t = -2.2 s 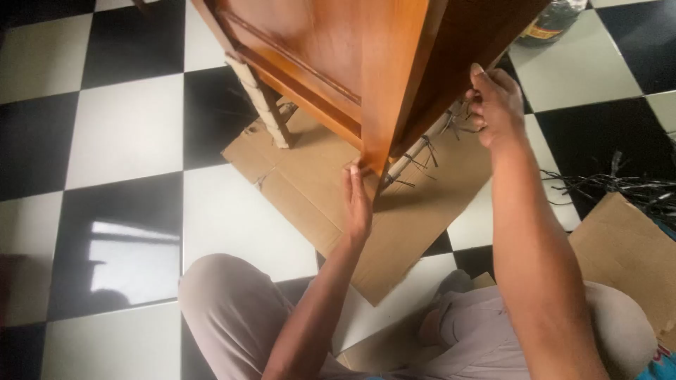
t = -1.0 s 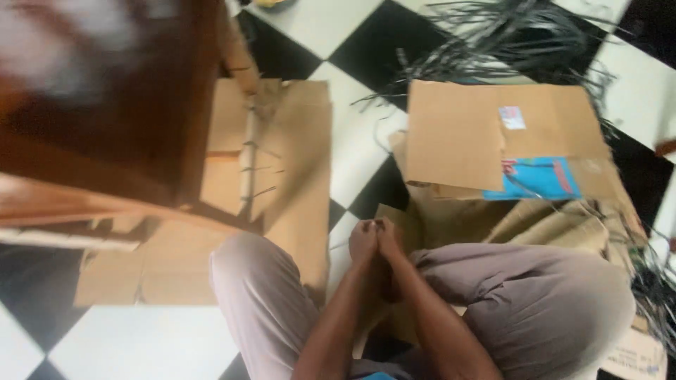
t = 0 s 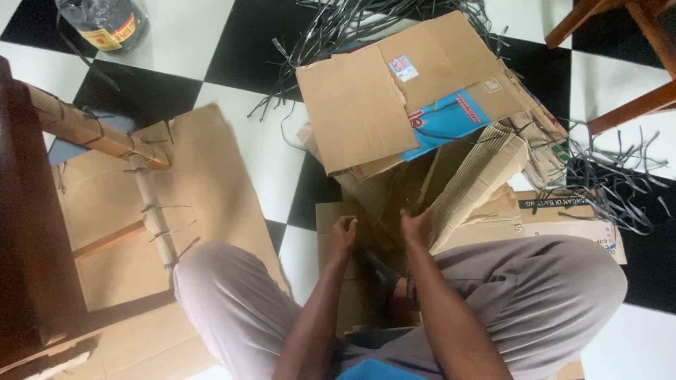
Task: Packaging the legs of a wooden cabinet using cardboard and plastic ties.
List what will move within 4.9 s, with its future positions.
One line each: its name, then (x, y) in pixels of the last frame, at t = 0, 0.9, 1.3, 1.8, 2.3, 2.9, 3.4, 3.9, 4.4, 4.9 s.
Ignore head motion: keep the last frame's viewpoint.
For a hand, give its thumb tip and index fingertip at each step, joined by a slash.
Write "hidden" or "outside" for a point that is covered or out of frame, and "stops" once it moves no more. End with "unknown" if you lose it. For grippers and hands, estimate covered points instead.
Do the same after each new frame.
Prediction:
cardboard strip: (407, 195) (325, 205) (213, 260) outside (145, 320) (109, 315) (101, 322) (96, 324) (99, 311) (104, 308)
black plastic tie: hidden (300, 227) (253, 244) (159, 340) (130, 246) (108, 277) (129, 280) (116, 279) (123, 265) (128, 269)
left hand: (355, 221)/(355, 220) (269, 221)/(270, 218) (199, 272)/(191, 261) outside/(99, 370) (71, 321)/(88, 309) (51, 298)/(86, 288) (58, 308)/(70, 299) (121, 305)/(66, 300) (133, 280)/(65, 306) (134, 282)/(103, 286)
right hand: (403, 209)/(433, 207) (305, 243)/(295, 258) (259, 250)/(250, 260) (141, 368)/(161, 355) (119, 263)/(126, 246) (107, 288)/(94, 287) (128, 289)/(125, 287) (108, 294)/(101, 285) (119, 277)/(114, 265) (125, 289)/(118, 280)

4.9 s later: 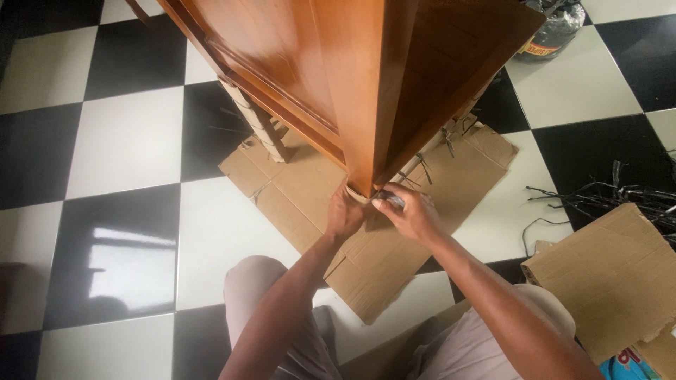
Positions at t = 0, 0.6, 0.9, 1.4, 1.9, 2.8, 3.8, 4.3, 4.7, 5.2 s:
black plastic tie: (389, 198) (422, 183) (396, 188) (390, 195) (386, 198) (378, 200) (329, 195) (333, 194) (342, 196) (367, 205)
left hand: (377, 206)/(366, 183) (388, 201)/(361, 179) (389, 204)/(361, 183) (389, 213)/(364, 177) (379, 209)/(372, 174) (378, 212)/(364, 169) (347, 186)/(349, 186) (346, 186)/(347, 184) (343, 191)/(347, 188) (364, 210)/(362, 204)
right hand: (375, 205)/(375, 193) (417, 182)/(415, 170) (396, 184)/(397, 178) (388, 195)/(385, 200) (378, 203)/(384, 194) (353, 206)/(368, 184) (351, 199)/(372, 179) (374, 202)/(375, 191) (377, 203)/(374, 193) (376, 213)/(375, 215)

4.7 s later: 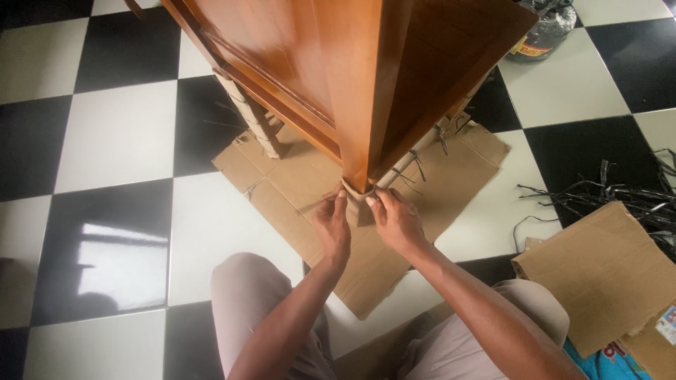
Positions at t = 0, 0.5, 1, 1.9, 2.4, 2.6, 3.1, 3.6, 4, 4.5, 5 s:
black plastic tie: (340, 196) (366, 205) (367, 216) (366, 213) (367, 216) (368, 216) (366, 215) (361, 214) (368, 214) (366, 216) (364, 219)
left hand: (342, 191)/(346, 188) (362, 210)/(361, 205) (369, 212)/(371, 215) (374, 230)/(364, 214) (360, 229)/(363, 226) (363, 222)/(363, 223) (364, 222)/(364, 222) (342, 206)/(354, 208) (365, 217)/(365, 218) (368, 230)/(369, 218) (364, 229)/(363, 227)
right hand: (375, 203)/(372, 193) (374, 214)/(373, 215) (371, 235)/(371, 244) (364, 208)/(364, 211) (378, 219)/(376, 223) (378, 224)/(375, 219) (382, 227)/(375, 223) (376, 221)/(373, 222) (380, 224)/(376, 224) (378, 225)/(371, 223) (376, 227)/(370, 227)

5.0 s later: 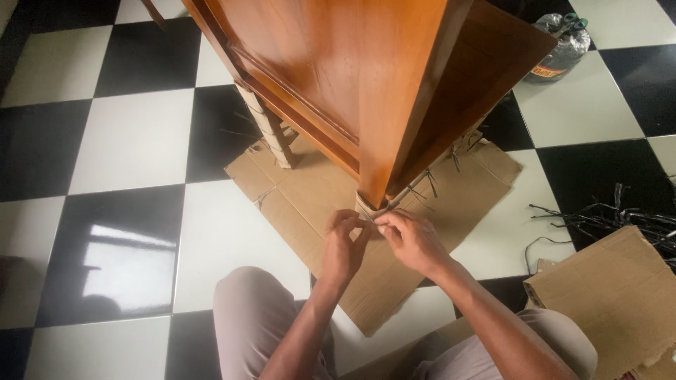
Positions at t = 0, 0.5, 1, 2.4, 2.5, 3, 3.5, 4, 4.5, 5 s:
black plastic tie: (371, 220) (376, 214) (379, 209) (370, 207) stops
left hand: (370, 229)/(370, 227) (364, 217)/(363, 220) (361, 215)/(363, 217) (358, 201)/(368, 208) (368, 206)/(371, 210) (369, 210)/(369, 212) (371, 209)/(372, 211) (372, 214)/(372, 208) (370, 214)/(373, 208) (364, 205)/(366, 203)
right hand: (383, 227)/(377, 227) (400, 216)/(397, 216) (408, 213)/(405, 215) (379, 213)/(373, 209) (381, 212)/(373, 209) (380, 213)/(374, 210) (381, 211)/(378, 209) (379, 218)/(371, 210) (375, 215)/(373, 208) (385, 214)/(386, 213)

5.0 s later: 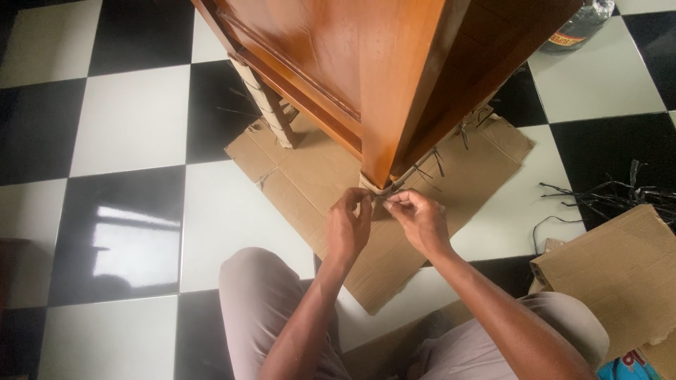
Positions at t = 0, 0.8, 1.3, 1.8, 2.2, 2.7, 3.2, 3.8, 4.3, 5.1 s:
left hand: (368, 198)/(370, 195) (366, 199)/(365, 194) (398, 244)/(398, 246) (422, 273)/(426, 257) (457, 295)/(462, 289) outside outside outside outside outside
right hand: (390, 206)/(391, 205) (391, 230)/(391, 229) (416, 260)/(416, 261) (434, 275)/(442, 285) (469, 307)/(472, 318) outside outside outside outside outside

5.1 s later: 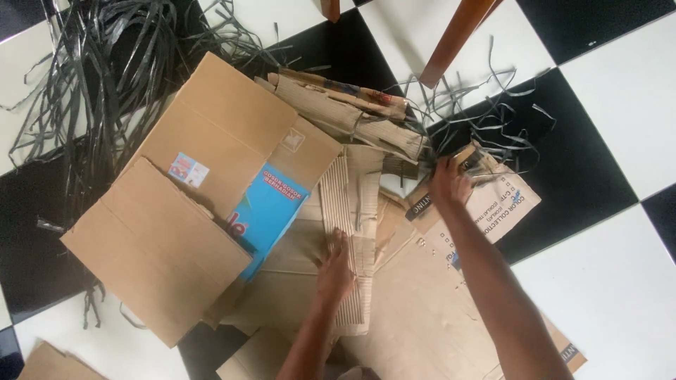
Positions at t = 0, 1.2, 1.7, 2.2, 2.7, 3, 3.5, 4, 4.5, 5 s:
small bunch of black plastic ties: (470, 127) (149, 360) (176, 356) outside outside stops
left hand: (351, 274)/(343, 235) (226, 376)/(225, 361) outside outside outside outside outside outside outside outside
right hand: (432, 175)/(443, 159) (201, 351)/(189, 332) (224, 341)/(226, 332) outside outside outside outside outside outside outside

